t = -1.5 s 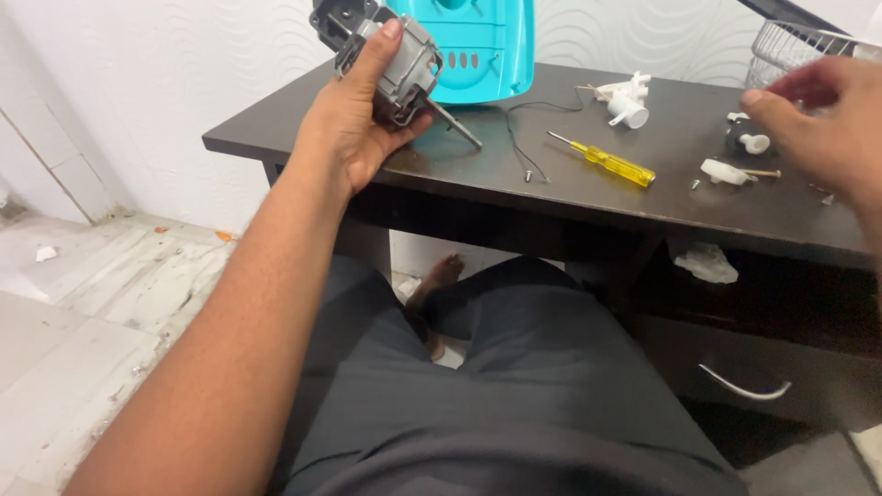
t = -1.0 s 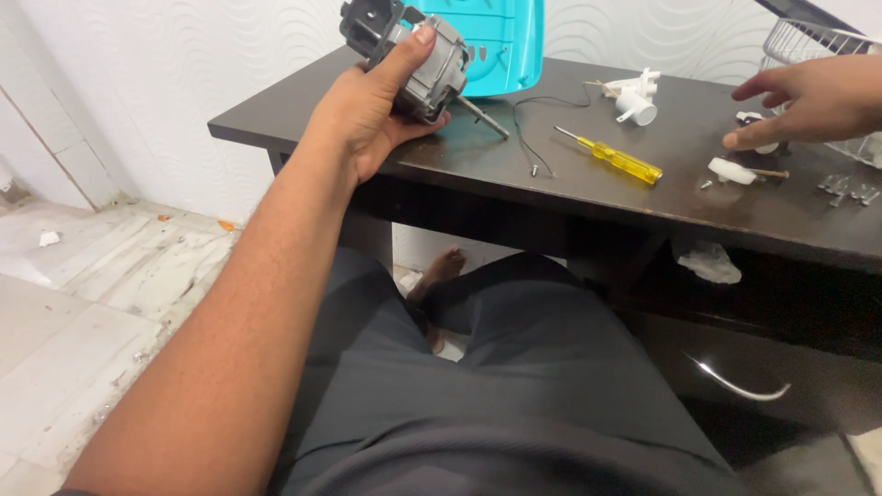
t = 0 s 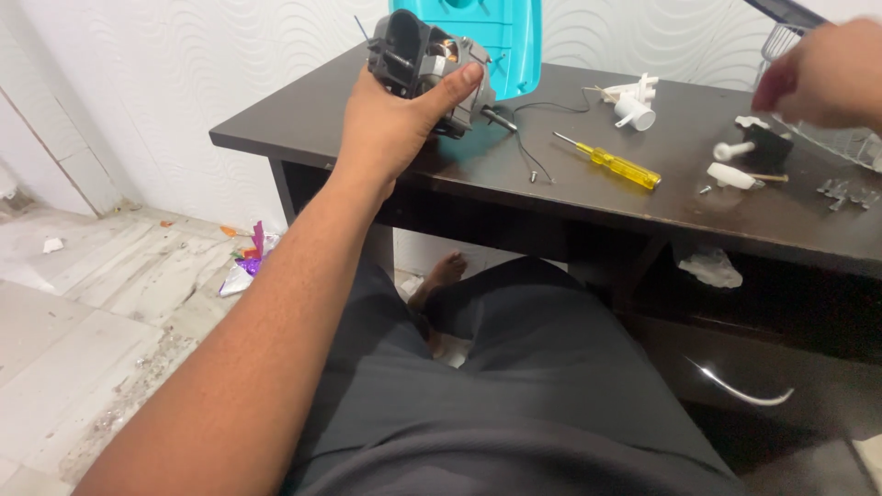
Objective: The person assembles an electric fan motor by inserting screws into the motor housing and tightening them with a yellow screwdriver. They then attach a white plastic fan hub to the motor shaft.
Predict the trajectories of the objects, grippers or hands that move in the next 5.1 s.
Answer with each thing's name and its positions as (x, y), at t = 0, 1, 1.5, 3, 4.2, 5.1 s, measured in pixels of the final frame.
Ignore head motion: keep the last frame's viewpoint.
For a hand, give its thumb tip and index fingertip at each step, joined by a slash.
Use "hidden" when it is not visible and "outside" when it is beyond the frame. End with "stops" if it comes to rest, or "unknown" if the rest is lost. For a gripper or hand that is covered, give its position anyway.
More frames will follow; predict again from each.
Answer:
grey and black electric fan motor: (430, 76) (436, 80) (435, 84) (426, 83) (421, 78) (405, 68)
black gearbox cover with white knob: (762, 149) (762, 149) hidden (431, 72) (425, 68) (428, 27)
left hand: (478, 79)/(447, 76) (474, 77)/(419, 82) (471, 89)/(414, 75) (477, 93)/(412, 81) (468, 89)/(413, 82) (452, 93)/(411, 82)
right hand: (786, 116)/(765, 108) (777, 106)/(793, 106) (720, 148)/(784, 141) (473, 38)/(449, 44) (447, 61)/(436, 23) (460, 40)/(442, 51)

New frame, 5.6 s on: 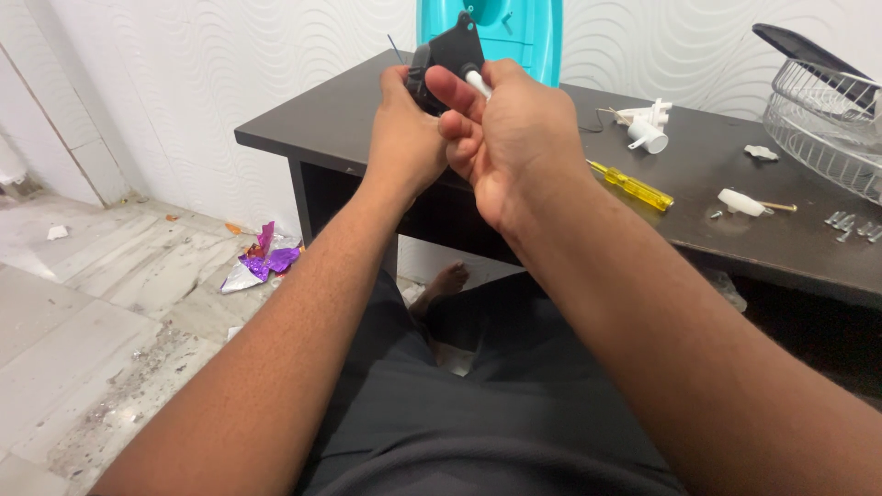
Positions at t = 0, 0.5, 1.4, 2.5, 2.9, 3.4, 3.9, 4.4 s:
grey and black electric fan motor: (425, 80) (431, 88) (432, 93) (463, 97) (455, 108) stops
black gearbox cover with white knob: (460, 55) (456, 70) (443, 93) (444, 98) (454, 114) (444, 114) (434, 112) (433, 122)
left hand: (475, 118)/(418, 78) (479, 109)/(437, 87) (482, 120)/(433, 80) (454, 131)/(421, 82) (436, 143)/(424, 83) (425, 126)/(428, 86) (433, 100)/(427, 69) (428, 152)/(415, 158)
right hand: (494, 68)/(474, 80) (469, 70)/(487, 88) (466, 63)/(474, 108) (454, 95)/(464, 121) (462, 104)/(456, 144) (450, 105)/(454, 138) (438, 113)/(457, 128) (441, 132)/(465, 122)

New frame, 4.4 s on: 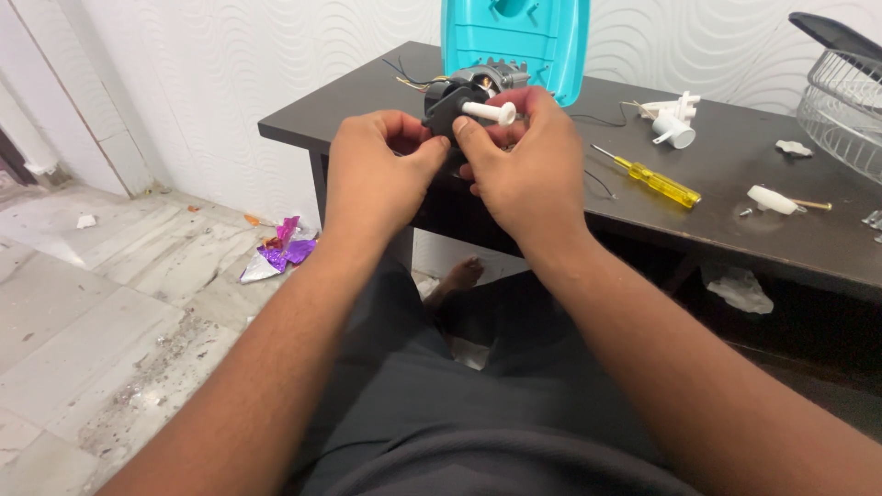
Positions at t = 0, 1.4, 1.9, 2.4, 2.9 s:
grey and black electric fan motor: (471, 91) (482, 95) (487, 96) stops
black gearbox cover with white knob: (452, 110) (456, 140) (492, 126) (486, 103) (471, 107)
left hand: (446, 141)/(432, 147) (448, 119)/(456, 95) (478, 126)/(444, 108) (491, 125)/(446, 87) (470, 118)/(437, 86)
right hand: (460, 120)/(484, 111) (481, 115)/(483, 114) (508, 129)/(514, 107) (502, 113)/(510, 108) (489, 116)/(489, 119)

